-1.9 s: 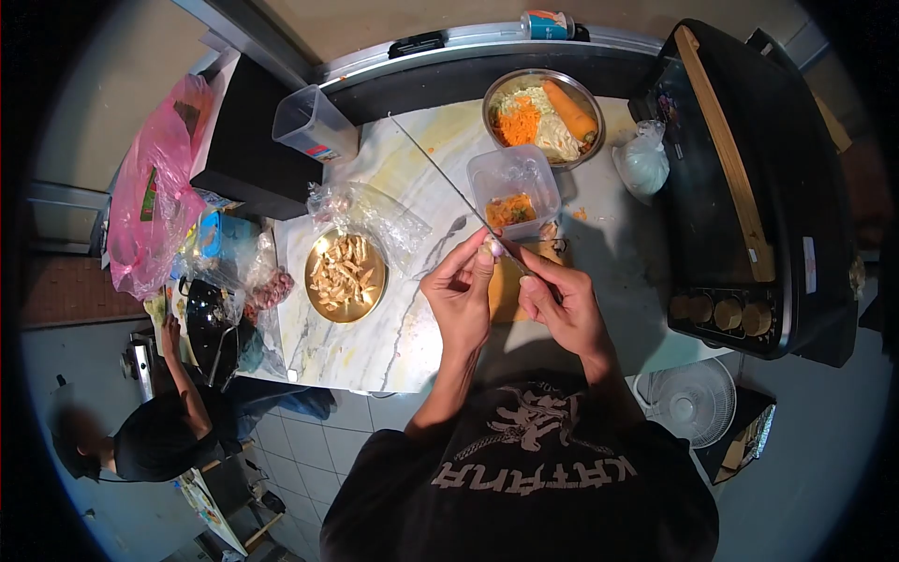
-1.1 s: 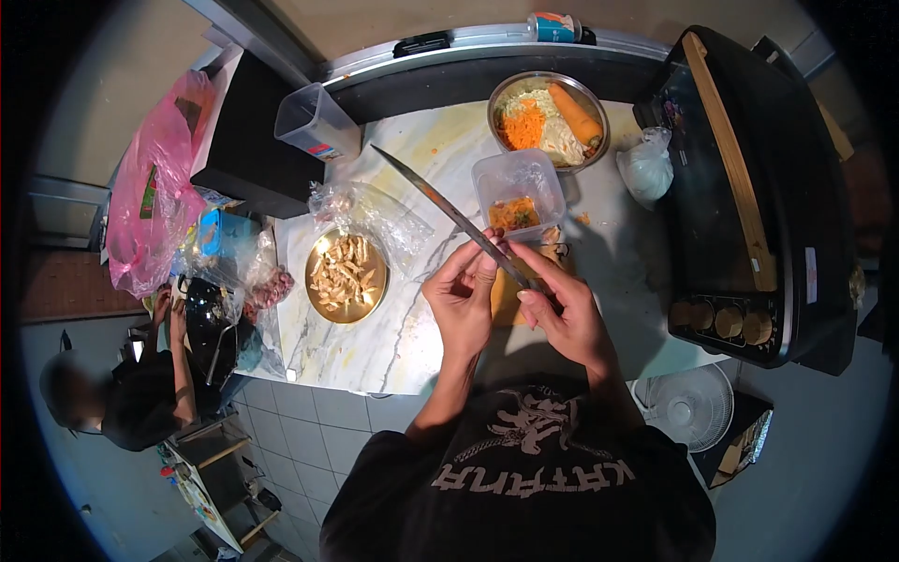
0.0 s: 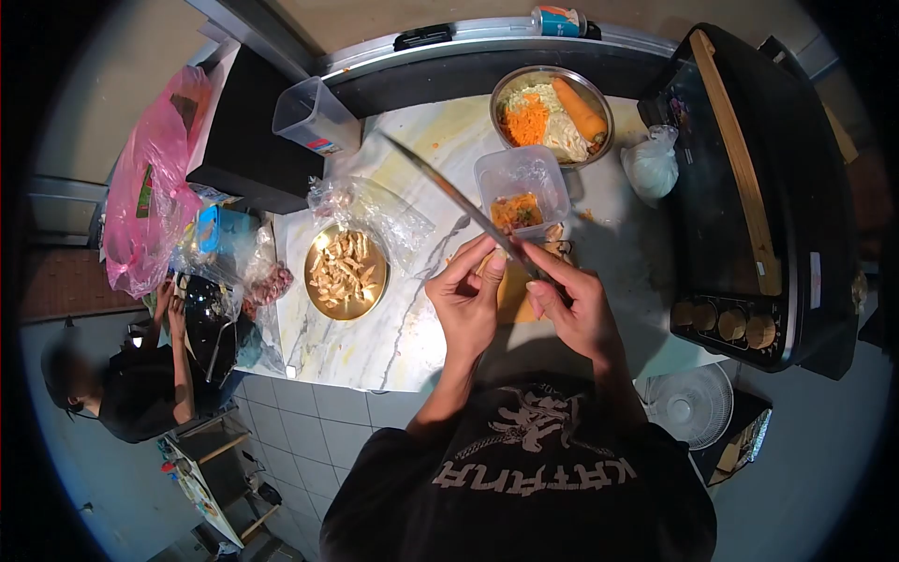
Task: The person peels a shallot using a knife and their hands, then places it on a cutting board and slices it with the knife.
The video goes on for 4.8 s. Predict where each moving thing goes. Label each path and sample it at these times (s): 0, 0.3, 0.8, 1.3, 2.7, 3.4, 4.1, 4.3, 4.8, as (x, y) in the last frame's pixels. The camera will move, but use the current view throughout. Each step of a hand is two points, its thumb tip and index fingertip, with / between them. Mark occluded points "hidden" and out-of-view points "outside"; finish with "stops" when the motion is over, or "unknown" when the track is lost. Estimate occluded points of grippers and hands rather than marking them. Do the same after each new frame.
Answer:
long kitchen knife: (478, 218) (480, 208) (469, 226) (478, 219) (508, 193) (505, 188) (510, 196) (514, 188) (535, 175)
purple shallot: (500, 246) (500, 247) (502, 246) (509, 248) (502, 244) (500, 239) (505, 239) (503, 238) (486, 230)
left hand: (499, 256)/(494, 235) (497, 256)/(490, 229) (506, 258)/(501, 233) (506, 263)/(497, 239) (501, 257)/(494, 230) (498, 252)/(485, 218) (499, 250)/(493, 222) (496, 248)/(491, 220) (477, 237)/(479, 209)
right hand: (529, 290)/(521, 243) (535, 288)/(529, 240) (532, 295)/(522, 240) (534, 291)/(523, 244) (549, 267)/(525, 271) (551, 273)/(527, 240) (549, 263)/(522, 247) (553, 257)/(523, 242) (558, 234)/(540, 219)

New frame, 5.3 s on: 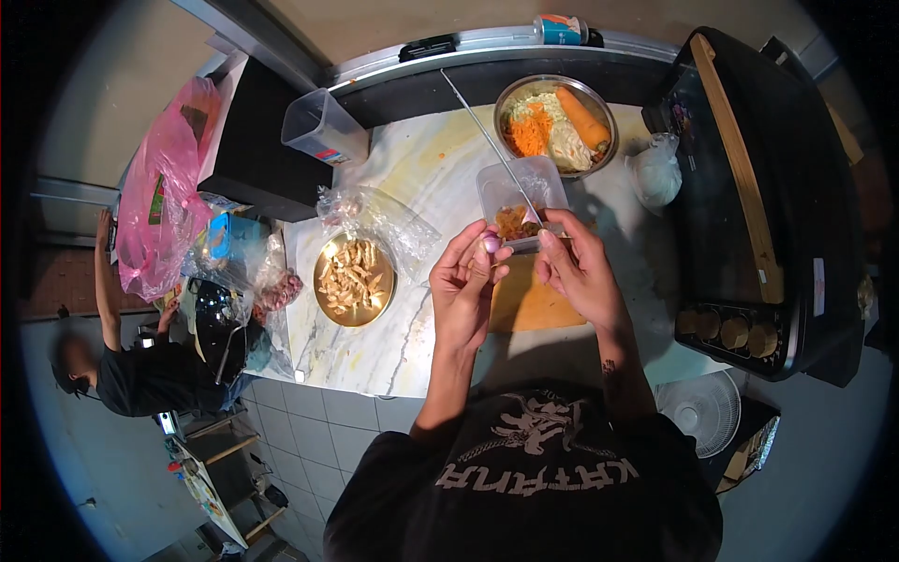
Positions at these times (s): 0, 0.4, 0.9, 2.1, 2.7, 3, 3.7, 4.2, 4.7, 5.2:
long kitchen knife: (515, 180) (514, 183) (512, 181) (460, 238) (489, 205) (490, 203) (589, 253) (565, 316) (523, 291) (526, 292)
purple shallot: (492, 243) (490, 239) (491, 236) (502, 258) (507, 250) (507, 251) (532, 304) (516, 287) (505, 295) (514, 291)
left hand: (483, 252)/(482, 223) (484, 249)/(483, 222) (478, 244)/(483, 223) (499, 266)/(494, 238) (500, 260)/(498, 234) (497, 259)/(502, 235) (536, 310)/(535, 298) (521, 296)/(517, 287) (506, 297)/(505, 289) (511, 300)/(512, 289)
right hand: (542, 239)/(533, 222) (542, 242)/(539, 215) (541, 241)/(536, 207) (523, 299)/(515, 244) (546, 286)/(536, 246) (547, 282)/(537, 241) (596, 303)/(595, 314) (580, 361)/(592, 365) (537, 327)/(549, 322) (539, 325)/(549, 330)

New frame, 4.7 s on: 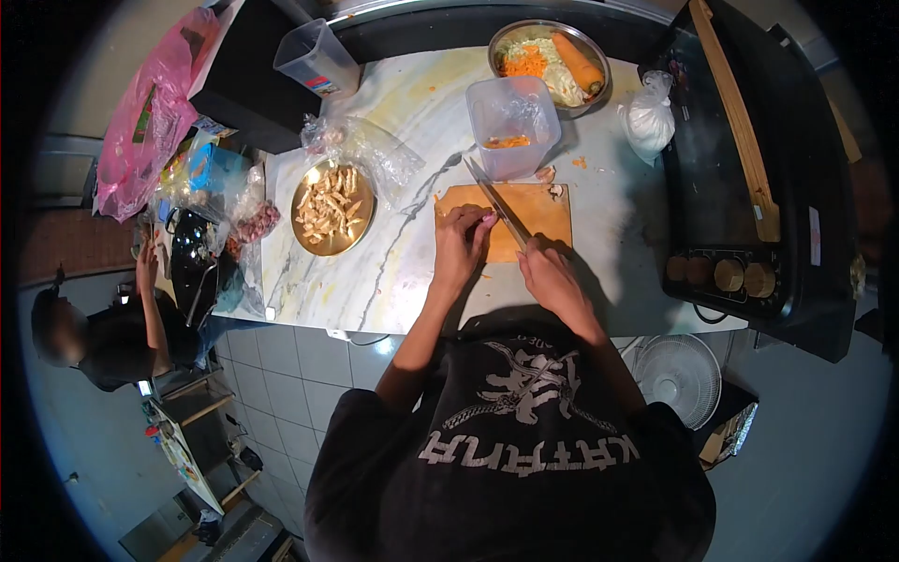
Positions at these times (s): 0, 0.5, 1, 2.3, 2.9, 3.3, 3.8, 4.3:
right hand: (521, 256)/(533, 253) (523, 251)/(533, 259) (522, 253)/(534, 258) (536, 272)/(546, 267) (532, 273)/(544, 268) (531, 276)/(545, 268) (530, 277)/(545, 267) (534, 279)/(547, 275)

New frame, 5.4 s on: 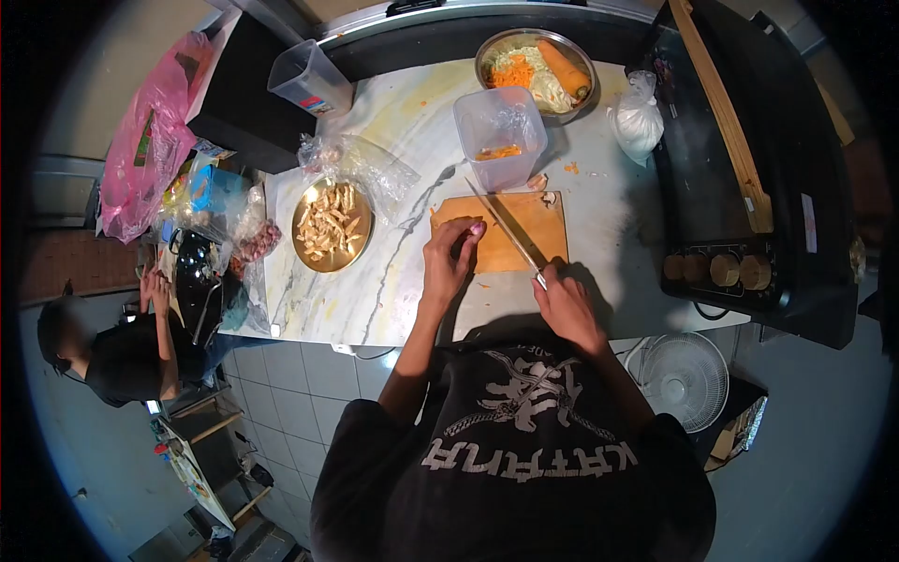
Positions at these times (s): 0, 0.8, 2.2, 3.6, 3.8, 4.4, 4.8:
long kitchen knife: (513, 236) (514, 236) (590, 241) (556, 248) (541, 245) (518, 237) (504, 234)
purple shallot: (478, 228) (482, 227) (491, 206) (493, 217) (488, 223) (486, 235) (481, 234)
left hand: (474, 237)/(475, 223) (480, 238)/(480, 226) (495, 206)/(491, 204) (494, 220)/(492, 208) (493, 229)/(491, 212) (487, 240)/(486, 225) (484, 238)/(484, 218)
right hand: (537, 286)/(549, 276) (539, 279)/(550, 276) (628, 295)/(633, 298) (587, 295)/(599, 304) (571, 292)/(583, 299) (542, 279)/(553, 283) (524, 278)/(536, 280)

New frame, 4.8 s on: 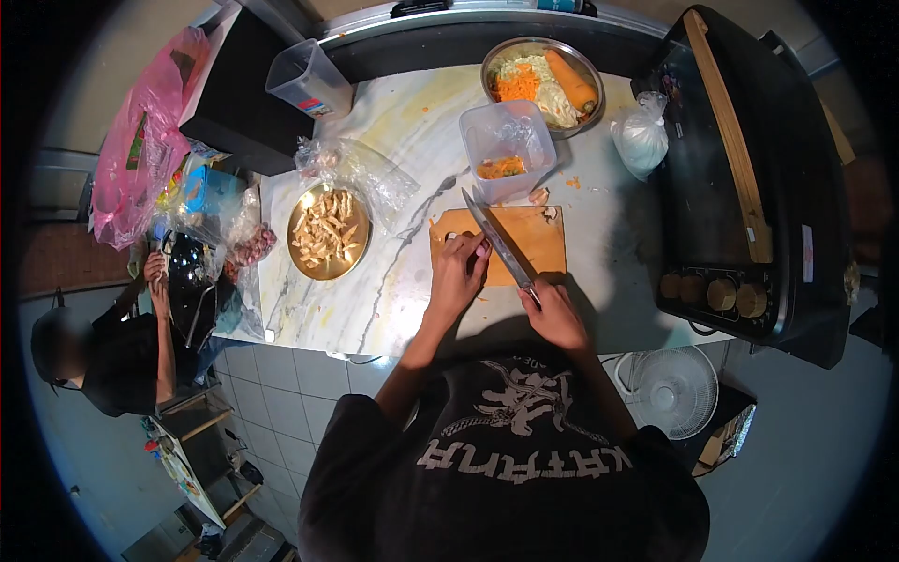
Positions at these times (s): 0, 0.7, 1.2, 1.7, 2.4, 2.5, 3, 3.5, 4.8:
long kitchen knife: (504, 249) (515, 248) (515, 252) (513, 252) (519, 261) (521, 262) (518, 258) (516, 258) (475, 229)
purple shallot: (482, 249) (481, 246) (488, 239) (488, 239) (495, 252) (495, 256) (493, 255) (494, 257) (506, 269)
left hand: (484, 254)/(485, 233) (465, 236)/(479, 247) (474, 230)/(457, 247) (472, 235)/(458, 244) (494, 252)/(486, 245) (495, 258)/(489, 249) (493, 258)/(491, 252) (495, 261)/(494, 246) (505, 281)/(502, 252)
right hand: (522, 294)/(534, 296) (535, 292)/(547, 295) (538, 293)/(550, 294) (535, 293)/(546, 296) (545, 303)/(554, 303) (545, 303)/(555, 305) (542, 301)/(550, 297) (538, 300)/(548, 299) (537, 309)/(528, 263)

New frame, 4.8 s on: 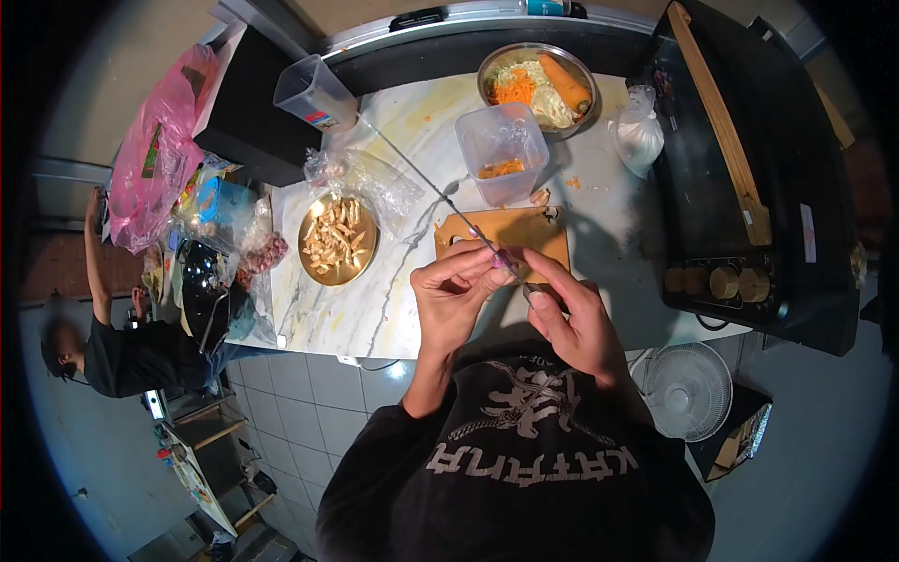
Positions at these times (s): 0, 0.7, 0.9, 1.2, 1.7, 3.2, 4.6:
long kitchen knife: (468, 222) (449, 234) (448, 236) (446, 227) (469, 206) (512, 184) (465, 153)
purple shallot: (501, 261) (490, 252) (490, 252) (491, 255) (496, 259) (481, 253) (471, 212)
left hand: (501, 272)/(496, 244) (491, 265)/(487, 244) (490, 268)/(484, 246) (490, 268)/(487, 251) (485, 264)/(487, 244) (475, 255)/(484, 231) (473, 219)/(465, 193)
right hand: (530, 296)/(521, 253) (522, 302)/(510, 247) (519, 302)/(508, 245) (519, 300)/(509, 252) (528, 289)/(507, 254) (555, 250)/(525, 225) (525, 200)/(510, 179)

